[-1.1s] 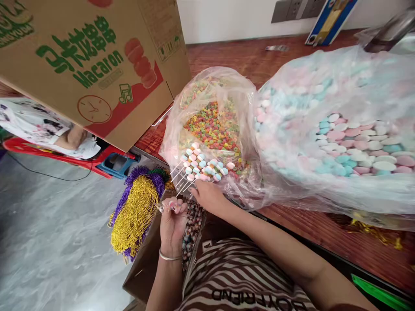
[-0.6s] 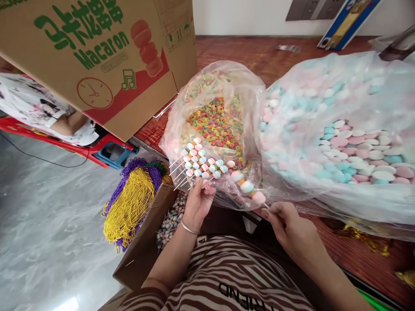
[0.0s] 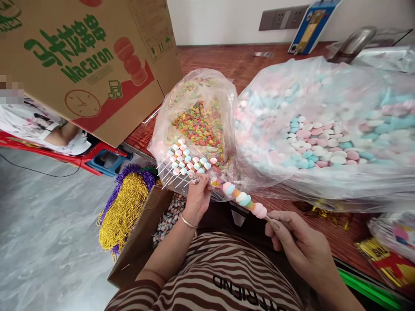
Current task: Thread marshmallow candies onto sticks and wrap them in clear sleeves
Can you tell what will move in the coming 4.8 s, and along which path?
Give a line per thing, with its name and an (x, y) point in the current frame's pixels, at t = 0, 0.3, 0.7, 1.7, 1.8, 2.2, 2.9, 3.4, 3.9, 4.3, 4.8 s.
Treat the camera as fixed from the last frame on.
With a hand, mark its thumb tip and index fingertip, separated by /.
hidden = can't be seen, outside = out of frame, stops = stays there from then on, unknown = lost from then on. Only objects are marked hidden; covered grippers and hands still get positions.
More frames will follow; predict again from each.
pastel marshmallow candy skewer: (244, 200) (246, 204) (252, 206) (258, 201) (264, 200) (259, 204) (259, 203) (260, 201) (303, 183) (259, 177) (254, 175)
clear printed candy sleeve: (204, 180) (207, 180) (213, 183) (222, 178) (223, 180) (222, 178) (226, 175) (229, 180) (239, 185) (246, 192) (244, 192)
left hand: (207, 175)/(204, 182) (214, 176)/(209, 184) (221, 181)/(215, 186) (233, 178)/(223, 181) (232, 176)/(223, 179) (230, 171)/(223, 177) (234, 171)/(225, 178) (235, 171)/(231, 185) (248, 177)/(240, 184) (256, 185)/(246, 191) (254, 182)/(250, 185)
right hand: (272, 222)/(265, 220) (277, 227)/(271, 224) (278, 225)/(274, 227) (285, 220)/(278, 231) (289, 221)/(281, 231) (287, 223)/(280, 233) (283, 227)/(279, 227) (283, 220)/(281, 233) (285, 214)/(280, 219) (265, 204)/(263, 199) (260, 201)/(260, 198)

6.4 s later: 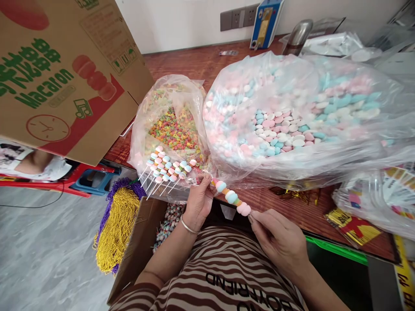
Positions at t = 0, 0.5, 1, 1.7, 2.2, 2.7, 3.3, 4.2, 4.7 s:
pastel marshmallow candy skewer: (231, 198) (233, 197) (228, 195) (227, 191) (223, 184) (228, 182) (224, 187) (226, 185) (231, 186)
clear printed candy sleeve: (203, 179) (205, 178) (211, 179) (205, 170) (204, 166) (218, 166) (213, 170) (215, 171) (224, 175)
left hand: (211, 174)/(206, 179) (214, 175)/(211, 179) (219, 172)/(220, 173) (218, 167)/(218, 161) (209, 155)/(210, 156) (221, 168)/(228, 168) (211, 153)/(217, 159) (210, 153)/(214, 163) (223, 157)/(229, 168)
right hand: (254, 218)/(247, 218) (253, 211)/(252, 222) (245, 213)/(245, 219) (240, 207)/(237, 212) (241, 205)/(235, 195) (241, 199)/(234, 207) (238, 211)/(229, 205) (237, 204)/(233, 213) (241, 202)/(233, 212)

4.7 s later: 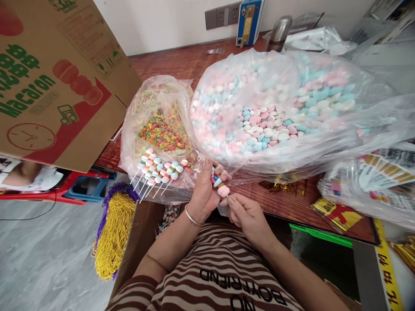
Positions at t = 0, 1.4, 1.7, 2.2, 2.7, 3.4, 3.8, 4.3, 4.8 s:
pastel marshmallow candy skewer: (219, 183) (217, 178) (219, 178) (223, 173) (216, 175) (219, 175) (220, 176) (231, 169) (234, 167)
clear printed candy sleeve: (211, 174) (206, 165) (212, 170) (218, 165) (212, 169) (214, 169) (214, 170) (228, 160) (234, 156)
left hand: (209, 156)/(216, 166) (210, 147)/(213, 156) (212, 153)/(217, 158) (223, 162)/(229, 164) (220, 158)/(222, 165) (218, 155)/(221, 166) (214, 149)/(214, 156) (242, 180)/(236, 167) (239, 179)/(242, 171)
right hand: (229, 198)/(223, 209) (230, 200)/(225, 198) (234, 192)/(229, 200) (235, 193)/(232, 199) (228, 193)/(226, 194) (233, 190)/(231, 200) (232, 195)/(230, 194) (237, 192)/(235, 187) (244, 186)/(241, 180)

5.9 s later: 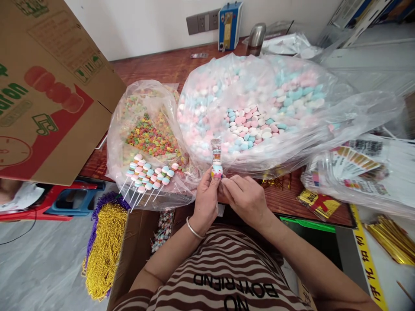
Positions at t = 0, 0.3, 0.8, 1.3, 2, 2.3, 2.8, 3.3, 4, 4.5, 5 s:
pastel marshmallow candy skewer: (217, 168) (211, 165) (204, 184) (199, 177) (205, 181) (207, 182) (213, 176) (214, 174) (194, 179) (197, 175) (214, 165)
clear printed candy sleeve: (217, 159) (206, 159) (199, 178) (191, 170) (204, 175) (205, 176) (210, 169) (214, 167) (189, 176) (192, 170) (212, 162)
left hand: (220, 174)/(219, 168) (220, 176)/(217, 168) (193, 154)/(201, 157) (198, 164)/(210, 163) (205, 165)/(211, 168) (208, 166)/(213, 169) (222, 184)/(219, 168) unknown
right hand: (223, 186)/(224, 190) (224, 189)/(220, 192) (220, 201)/(214, 190) (217, 193)/(212, 200) (217, 191)/(214, 188) (213, 190)/(212, 192) (221, 182)/(223, 191) (216, 185)/(218, 193) (220, 197)/(215, 191) (217, 194)/(212, 194) (221, 188)/(218, 188)

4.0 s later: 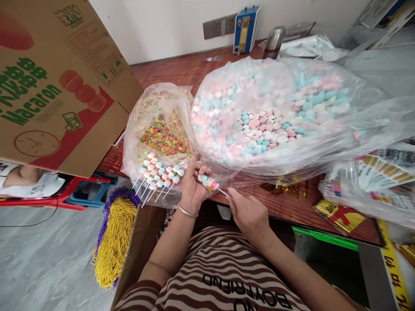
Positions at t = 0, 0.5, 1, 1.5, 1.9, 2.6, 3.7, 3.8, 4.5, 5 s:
pastel marshmallow candy skewer: (205, 180) (208, 175) (225, 167) (225, 168) (209, 174) (218, 175) (226, 169) (225, 170) (205, 178) (208, 173)
clear printed candy sleeve: (200, 176) (204, 170) (224, 164) (222, 164) (205, 169) (215, 170) (223, 163) (223, 164) (201, 173) (205, 168)
left hand: (197, 157)/(200, 156) (219, 165)/(221, 163) (223, 180)/(221, 176) (228, 185)/(229, 182) (209, 164)/(213, 161) (233, 172)/(230, 175) (225, 186)/(229, 185) (226, 187)/(230, 188) (203, 157)/(208, 158) (231, 177)/(229, 174)
right hand: (230, 199)/(226, 192) (227, 196)/(222, 196) (232, 190)/(229, 190) (235, 190)/(230, 188) (230, 195)/(226, 191) (228, 199)/(227, 206) (231, 192)/(234, 206) (232, 192)/(235, 205) (225, 199)/(221, 207) (229, 196)/(225, 200)

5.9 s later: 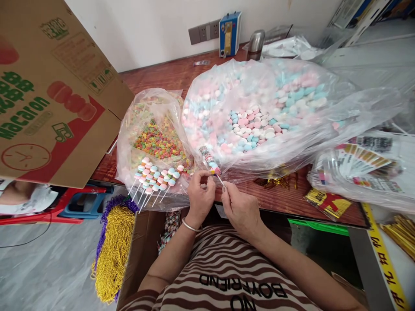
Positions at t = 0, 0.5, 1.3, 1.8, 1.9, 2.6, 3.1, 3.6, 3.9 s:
pastel marshmallow candy skewer: (213, 166) (198, 183) (199, 181) (199, 181) (199, 182) (199, 182) (199, 178) (200, 175) (202, 174)
clear printed candy sleeve: (209, 161) (194, 182) (195, 179) (195, 179) (196, 179) (195, 180) (196, 175) (196, 173) (198, 173)
left hand: (211, 176)/(209, 174) (197, 174)/(195, 172) (190, 162)/(196, 165) (189, 162)/(195, 166) (189, 162)/(196, 166) (171, 160)/(185, 165) (189, 159)/(196, 164) (197, 160)/(199, 164) (198, 161)/(199, 163)
right hand: (224, 190)/(220, 187) (217, 188)/(214, 184) (209, 191)/(211, 191) (210, 189)/(214, 190) (210, 189)/(215, 188) (213, 193)/(213, 195) (213, 189)/(215, 190) (217, 181)/(214, 180) (218, 178)/(215, 182)

